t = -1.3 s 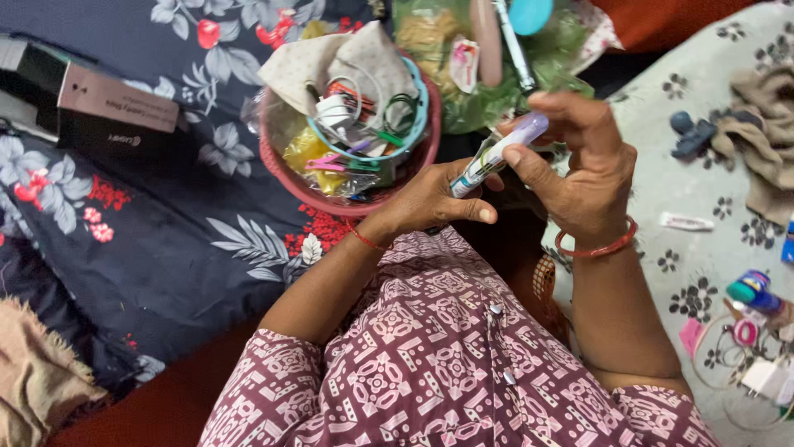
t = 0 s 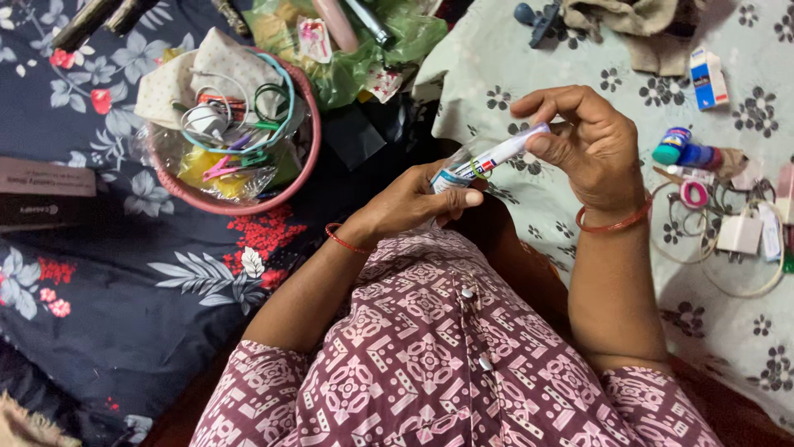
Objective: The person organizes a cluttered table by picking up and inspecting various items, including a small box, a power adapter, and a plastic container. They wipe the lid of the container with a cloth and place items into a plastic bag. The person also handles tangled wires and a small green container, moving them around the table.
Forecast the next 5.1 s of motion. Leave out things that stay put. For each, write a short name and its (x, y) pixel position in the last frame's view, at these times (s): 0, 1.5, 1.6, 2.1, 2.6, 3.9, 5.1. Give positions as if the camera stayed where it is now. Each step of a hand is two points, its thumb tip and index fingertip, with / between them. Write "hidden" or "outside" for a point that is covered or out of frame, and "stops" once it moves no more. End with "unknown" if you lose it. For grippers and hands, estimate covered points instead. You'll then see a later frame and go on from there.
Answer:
white pen with lilac cap: (502, 151) (618, 221) (629, 218) (666, 202) (650, 211) (619, 220) hidden
clear and blue Cello packet: (457, 173) (572, 205) (581, 204) (592, 197) (598, 207) (591, 218) (561, 237)
left hand: (479, 196)/(483, 186) (585, 230)/(561, 225) (595, 230)/(574, 222) (602, 217)/(587, 211) (609, 224)/(591, 211) (599, 240)/(601, 225) (602, 221)/(593, 232)
right hand: (533, 137)/(539, 118) (631, 234)/(638, 227) (632, 240)/(645, 235) (676, 213)/(697, 212) (689, 218)/(693, 222) (694, 246)/(676, 240) (631, 215)/(617, 204)

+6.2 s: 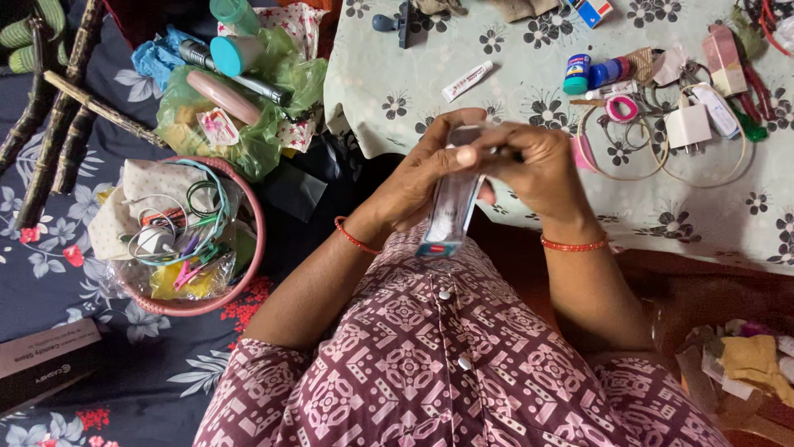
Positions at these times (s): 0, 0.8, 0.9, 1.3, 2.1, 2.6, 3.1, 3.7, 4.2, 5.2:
clear and blue Cello packet: (452, 199) (452, 221) (454, 220) (451, 231) (449, 211) (454, 176) (450, 184) (489, 175) (447, 197) (438, 216)
thin rubber band: hidden hidden hidden hidden hidden hidden hidden (491, 148) (486, 147) (475, 146)
left hand: (468, 153)/(481, 120) (456, 145)/(471, 130) (463, 153)/(477, 140) (458, 156)/(469, 136) (453, 135)/(456, 132) (461, 132)/(455, 127) (455, 149)/(464, 142) (486, 182)/(486, 157) (460, 169)/(467, 155) (458, 206)/(468, 187)
right hand: (472, 161)/(470, 155) (520, 170)/(503, 162) (522, 125)/(513, 121) (484, 159)/(485, 154) (474, 142)/(472, 131) (481, 120)/(490, 123) (523, 91)/(500, 111) (552, 87)/(468, 68) (483, 126)/(468, 131) (503, 133)/(491, 135)

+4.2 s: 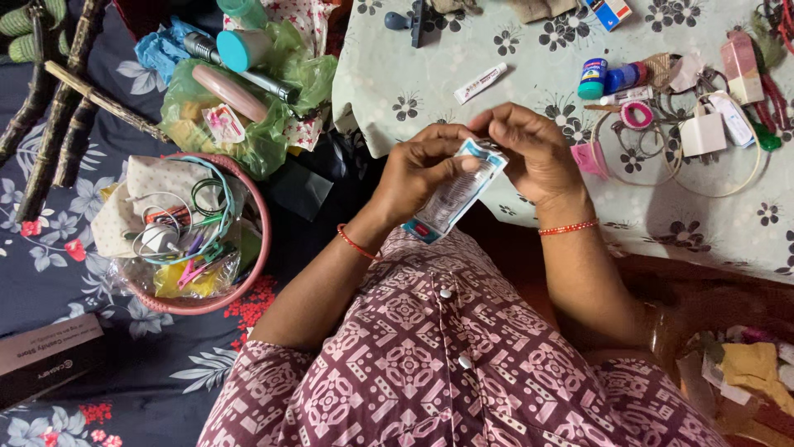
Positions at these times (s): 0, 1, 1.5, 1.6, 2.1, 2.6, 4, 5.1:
clear and blue Cello packet: (455, 192) (450, 213) (446, 209) (449, 210) (455, 217) (457, 232) (364, 198) (177, 234)
thin rubber band: (499, 144) (488, 142) (460, 174) (459, 176) (454, 177) (445, 192) (331, 173) hidden
left hand: (471, 165)/(478, 150) (467, 202)/(478, 183) (454, 175)/(455, 163) (449, 177)/(452, 165) (452, 189)/(453, 173) (454, 211)/(450, 189) (331, 193)/(327, 175) (195, 165)/(177, 152)
right hand: (497, 122)/(480, 126) (518, 130)/(506, 132) (477, 186)/(478, 180) (471, 190)/(470, 182) (473, 185)/(476, 177) (470, 192)/(469, 183) (396, 171)/(389, 152) (509, 166)/(502, 159)

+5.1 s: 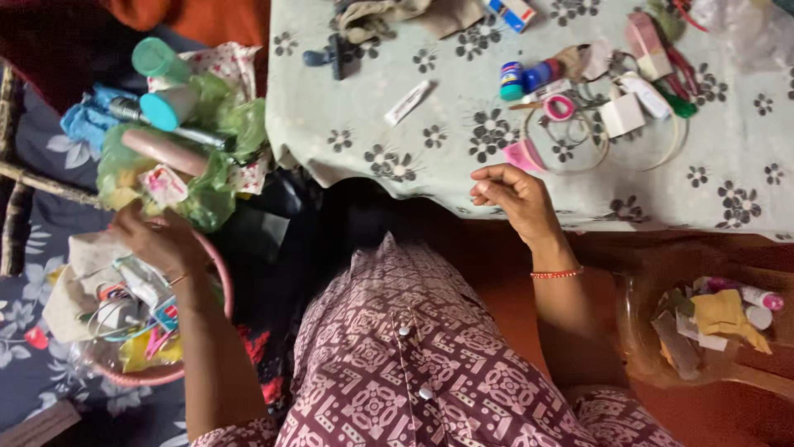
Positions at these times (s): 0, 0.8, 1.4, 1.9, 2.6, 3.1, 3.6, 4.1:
slim pink carton: (648, 46) (648, 46) (707, 46) (733, 16) (619, 90) outside stops
brown cardboard scrap: (571, 61) (571, 61) (571, 61) (571, 61) (606, 61) (624, 64) (703, 99) hidden
flattened white tube: (546, 91) (546, 91) (546, 91) (546, 91) (546, 91) (546, 91) (622, 80) (608, 72)
blue jar with red lid: (542, 75) (542, 75) (542, 75) (542, 75) (542, 75) (542, 75) (624, 54) (690, 8)
left hand: (161, 215)/(139, 204) (478, 82)/(486, 71) (593, 77)/(601, 65) (606, 96)/(611, 78) (545, 96)/(536, 87) (595, 88)/(600, 65) (604, 101)/(616, 78) (605, 73)/(603, 66)
right hand: (484, 184)/(476, 177) (690, 164)/(695, 152) (725, 67)/(764, 41) (722, 42)/(750, 20) (678, 47)/(695, 16) (683, 45)/(685, 34) (746, 90)/(731, 85) (730, 60)/(736, 46)

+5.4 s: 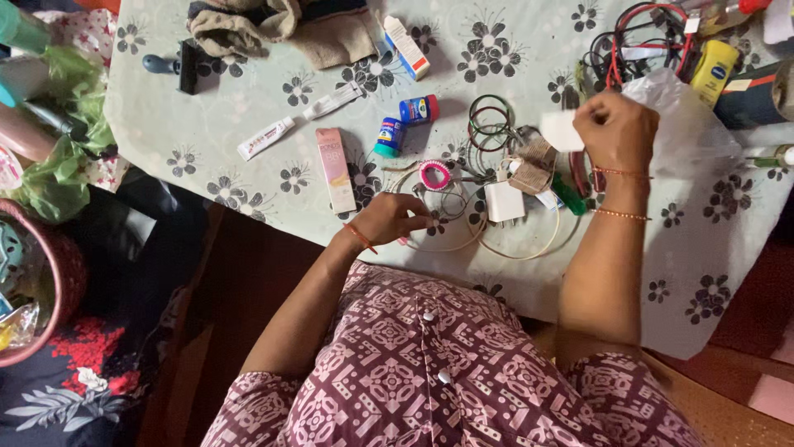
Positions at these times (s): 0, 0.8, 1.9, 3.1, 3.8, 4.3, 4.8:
pale pink paper scrap: (562, 130) (527, 138) stops
bunch of dark bangles: (490, 123) (473, 110) (381, 135) (359, 138) (360, 177) (1, 241) outside
small pink ring: (434, 175) (434, 175) (438, 172) hidden (487, 164) stops
left hand: (428, 224)/(429, 221) (433, 228)/(437, 222) (389, 148)/(396, 145) (377, 149)/(387, 145) (388, 170)/(402, 168) (146, 209)/(139, 199) outside
right hand: (573, 116)/(574, 113) (456, 121)/(466, 124) (443, 170)/(446, 155) (429, 183)/(437, 181) (397, 205)/(388, 129) (390, 166)/(385, 147) (309, 149)/(304, 135)

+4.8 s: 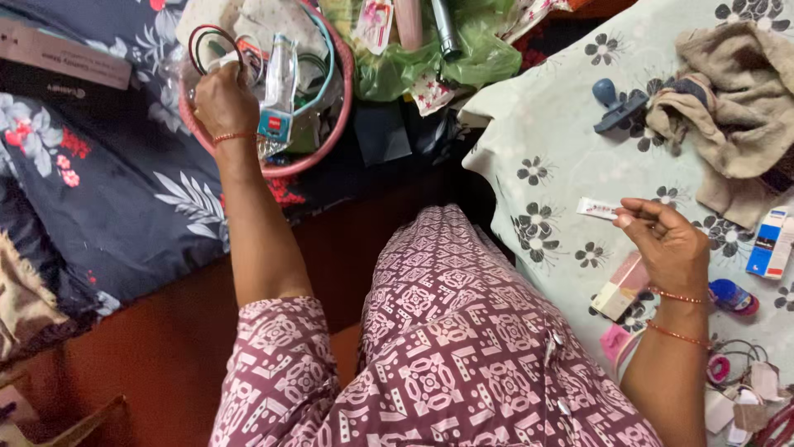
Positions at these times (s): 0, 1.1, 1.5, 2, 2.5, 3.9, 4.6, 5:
bunch of dark bangles: (223, 55) hidden hidden hidden hidden (317, 88) stops
red-handled pliers: outside outside outside outside (778, 371) (612, 195) (583, 134) (584, 144)
blue jar with green lid: (705, 278) (705, 278) (705, 278) (705, 278) (705, 278) (705, 278) (716, 319) (716, 305)
left hand: (239, 74)/(240, 75) (382, 37)/(392, 28) (610, 219)/(622, 216) (620, 265)/(627, 257) (621, 270)/(628, 261) (598, 197)/(585, 194) (561, 138)/(564, 121) (612, 224)/(657, 198)
right hand: (623, 219)/(626, 202) (788, 360)/outside (681, 303)/(720, 301) (739, 297)/(779, 301) (740, 366)/(765, 392) (565, 231)/(588, 211) (675, 306)/(724, 308) (682, 295)/(715, 292)

